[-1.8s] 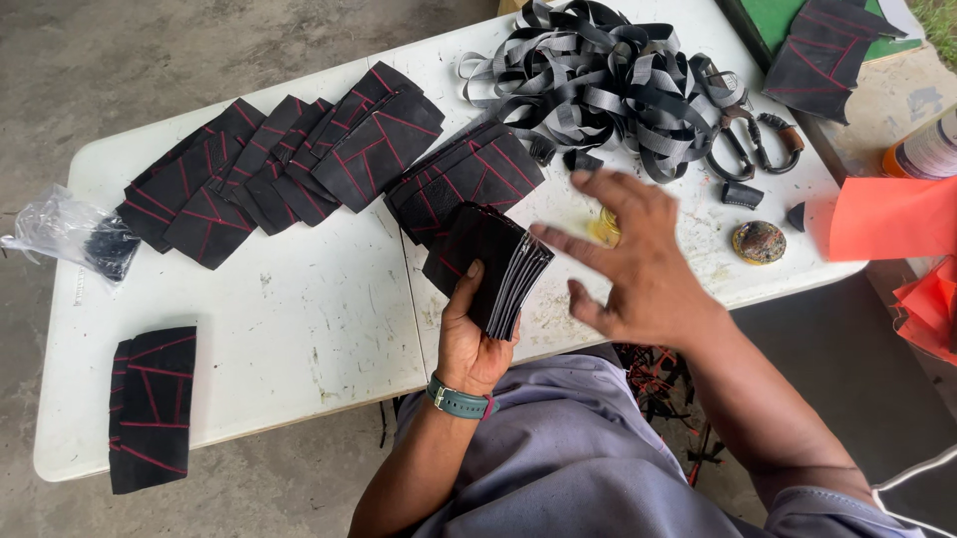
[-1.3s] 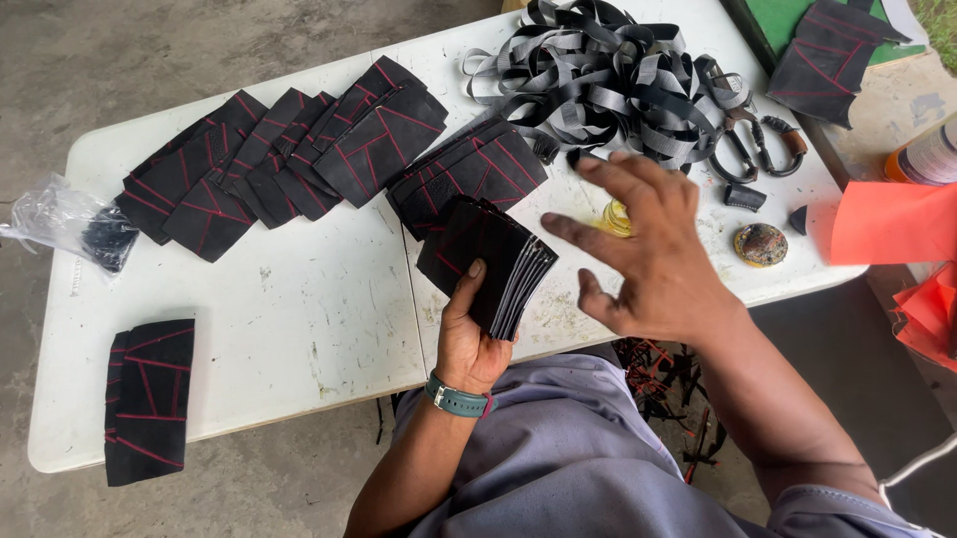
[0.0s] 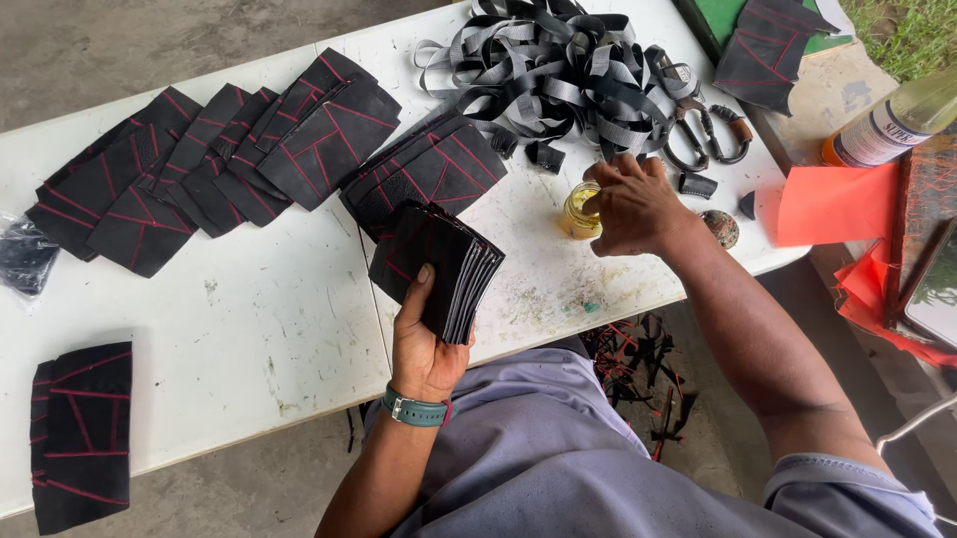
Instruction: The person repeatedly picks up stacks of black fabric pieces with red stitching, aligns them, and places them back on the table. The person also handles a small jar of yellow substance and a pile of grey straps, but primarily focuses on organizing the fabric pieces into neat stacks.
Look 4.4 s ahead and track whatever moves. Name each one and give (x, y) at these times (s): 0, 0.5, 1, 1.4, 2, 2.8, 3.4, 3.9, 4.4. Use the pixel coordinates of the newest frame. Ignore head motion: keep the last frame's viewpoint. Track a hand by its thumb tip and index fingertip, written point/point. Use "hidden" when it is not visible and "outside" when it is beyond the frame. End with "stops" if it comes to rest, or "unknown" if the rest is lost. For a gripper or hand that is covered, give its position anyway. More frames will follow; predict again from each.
stack of black fabric pieces with red stitching: (434, 269) (439, 270) (452, 270) (452, 274) (451, 272) (448, 271) (450, 274) (452, 272) (365, 299)
left hand: (423, 270)/(438, 262) (424, 269)/(439, 260) (433, 269)/(449, 263) (437, 273)/(453, 263) (439, 269)/(459, 260) (436, 269)/(452, 262) (436, 274)/(451, 265) (433, 272)/(449, 268) (383, 316)/(389, 287)
right hand: (605, 249)/(583, 218) (607, 240)/(588, 208) (563, 323)/(522, 270) (564, 299)/(518, 251) (550, 293)/(509, 241) (553, 294)/(510, 248) (561, 300)/(525, 246) (562, 317)/(529, 266) (582, 296)/(573, 228)

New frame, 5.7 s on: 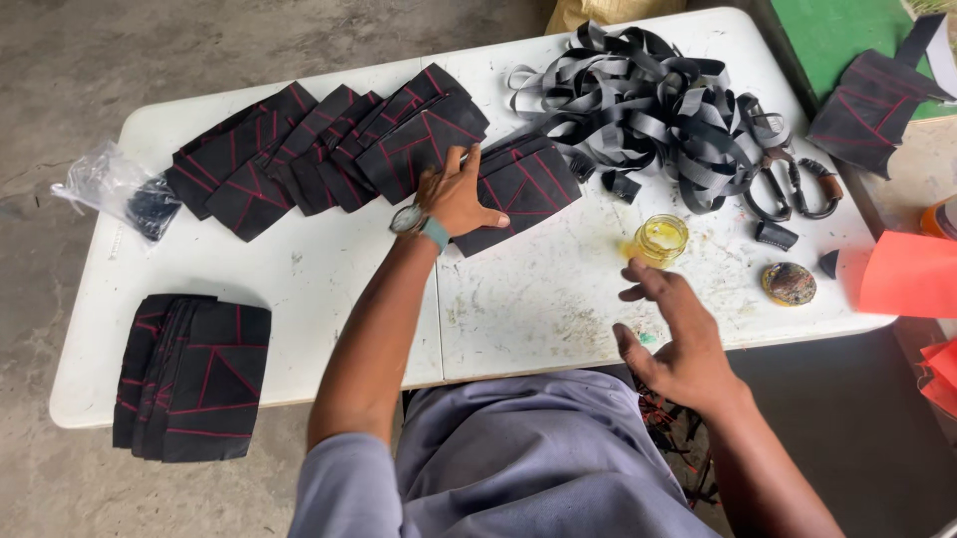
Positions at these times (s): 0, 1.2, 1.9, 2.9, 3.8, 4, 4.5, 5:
stack of black fabric pieces with red stitching: (513, 191) (523, 209) (527, 269) (518, 286) (480, 280) (480, 269) (506, 251) (512, 251)
left hand: (503, 227)/(471, 153) (513, 236)/(500, 201) (540, 323)/(535, 289) (477, 307)/(478, 284) (500, 331)/(493, 304) (509, 322)/(497, 294) (508, 267)/(515, 266) (516, 262)/(523, 263)
right hand: (622, 331)/(635, 260) (586, 311)/(649, 233) (546, 312)/(575, 232) (604, 315)/(671, 228) (651, 276)/(646, 241) (655, 276)/(642, 240) (696, 311)/(683, 251) (602, 312)/(581, 253)

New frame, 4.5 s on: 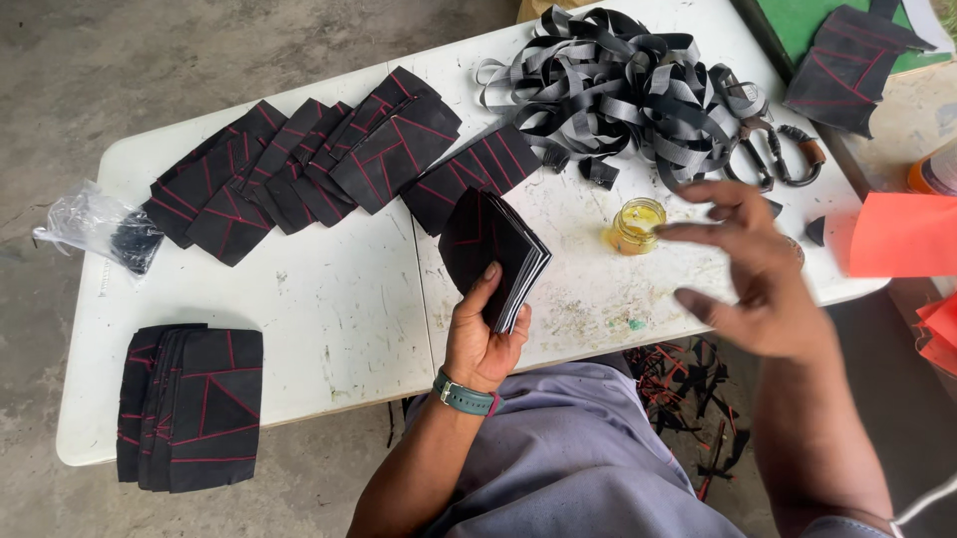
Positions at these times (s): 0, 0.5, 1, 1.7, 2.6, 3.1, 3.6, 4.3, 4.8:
stack of black fabric pieces with red stitching: (492, 254) (500, 254) (502, 255) (489, 252) (517, 261) (515, 260) (517, 262) (506, 276) (255, 372)
left hand: (494, 270)/(501, 269) (501, 265)/(508, 265) (495, 266)/(504, 265) (496, 269)/(502, 270) (512, 265)/(521, 267) (513, 266)/(522, 269) (507, 266)/(515, 267) (514, 303)/(518, 289) (259, 434)/(222, 382)
right hand: (679, 304)/(661, 244) (585, 311)/(558, 253) (593, 306)/(575, 257) (655, 273)/(648, 229) (613, 331)/(577, 271) (607, 300)/(570, 246) (616, 307)/(579, 261) (626, 293)/(609, 230) (641, 298)/(644, 230)

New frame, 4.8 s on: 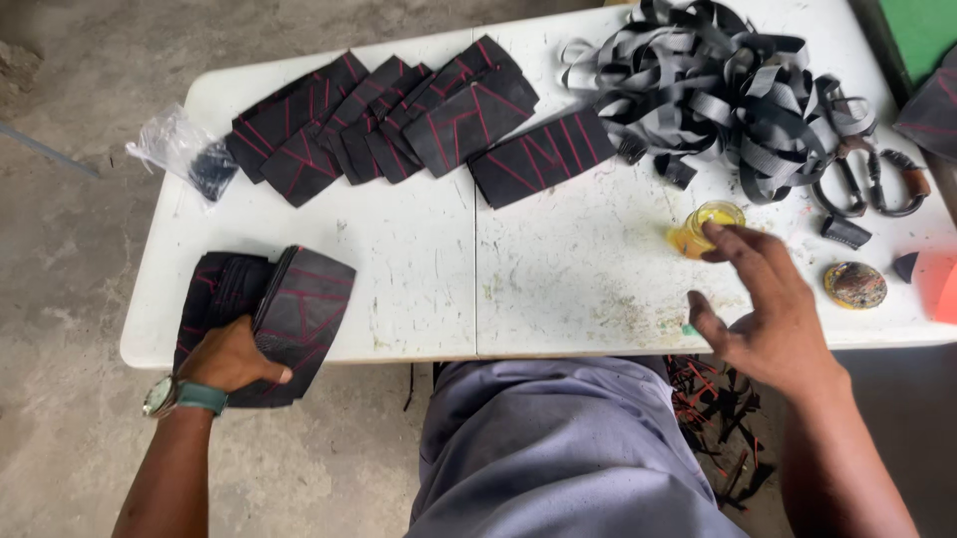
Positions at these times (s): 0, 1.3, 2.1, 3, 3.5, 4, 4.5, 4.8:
stack of black fabric pieces with red stitching: (296, 321) (306, 339) stops
stack of black fabric pieces with parallel red stitching: (541, 157) (564, 245) (532, 237) (577, 236) stops
left hand: (292, 382)/(261, 328) (521, 247)/(523, 232) (529, 289)/(523, 264) (569, 244)/(575, 237) (569, 243)/(577, 237) (560, 239)/(569, 237) (570, 243)/(580, 243) (570, 242)/(580, 241)
right hand: (695, 301)/(712, 230) (612, 293)/(669, 206) (704, 269)/(710, 222) (699, 328)/(675, 261) (664, 290)/(651, 233) (670, 299)/(654, 239) (662, 298)/(640, 235) (664, 289)/(652, 233)

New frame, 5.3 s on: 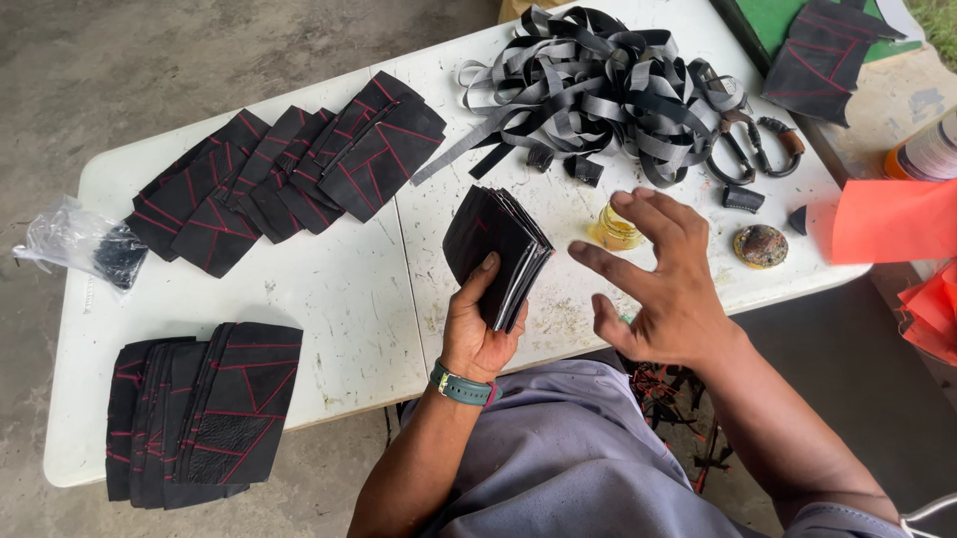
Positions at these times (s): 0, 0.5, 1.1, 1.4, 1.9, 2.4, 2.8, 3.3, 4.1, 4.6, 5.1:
stack of black fabric pieces with parallel red stitching: (495, 254) (495, 253) (490, 258) (489, 259) (266, 337) (284, 353) (284, 366) stops
stack of black red-stitched fabric pieces with orange backing: (380, 151) (380, 151) (380, 151) (380, 151) (380, 151) (380, 151) (380, 151) (380, 151) (383, 140) (408, 113) (447, 239)
left hand: (492, 254)/(500, 249) (493, 255)/(502, 253) (489, 258)/(503, 262) (489, 271)/(499, 258) (271, 410)/(255, 355) (285, 408)/(220, 325) (254, 305)/(186, 255) (187, 213)/(129, 237) (374, 173)/(327, 128) (404, 179)/(381, 150) (454, 272)/(421, 238)
right hand: (590, 300)/(567, 250) (579, 307)/(560, 251) (577, 302)/(555, 245) (579, 320)/(556, 262) (580, 299)/(585, 227) (488, 326)/(472, 246) (427, 286)/(415, 206) (432, 242)/(428, 170) (434, 179)/(445, 124) (460, 172)/(521, 91) (449, 239)/(482, 120)

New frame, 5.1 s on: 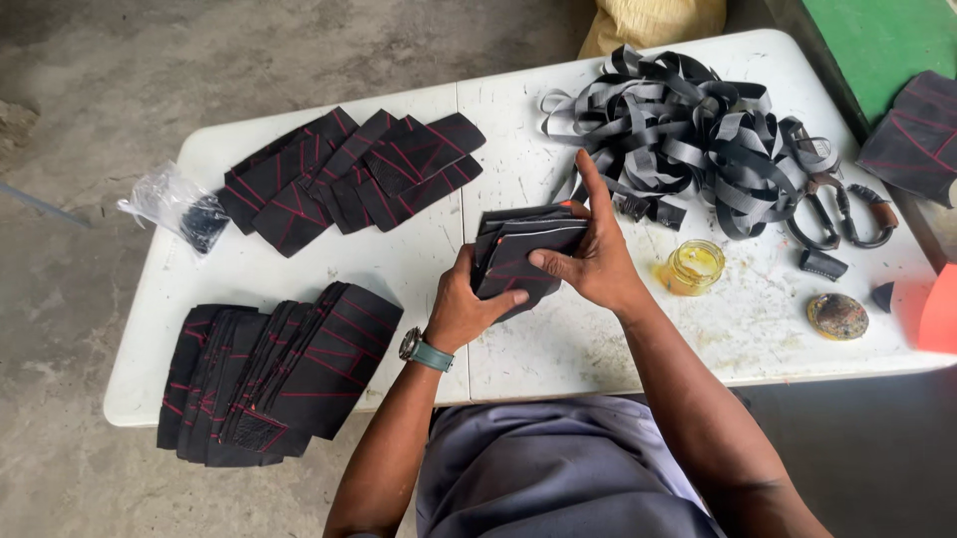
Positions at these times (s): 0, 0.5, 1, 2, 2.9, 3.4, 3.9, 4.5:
stack of black red-stitched fabric pieces with orange backing: (526, 257) (525, 280) (511, 312) (530, 316) (556, 296) (558, 330) (565, 286) (511, 282)
left hand: (525, 290)/(497, 251) (514, 309)/(499, 272) (531, 337)/(524, 288) (503, 323)/(504, 301) (555, 336)/(551, 301) (517, 284)/(530, 271) (542, 357)/(529, 298) (548, 300)/(528, 269)
right hand: (530, 258)/(584, 151) (554, 276)/(610, 174) (577, 325)/(599, 228) (560, 332)/(576, 241) (565, 327)/(588, 227) (559, 341)/(616, 242) (563, 300)/(602, 225) (569, 278)/(585, 230)

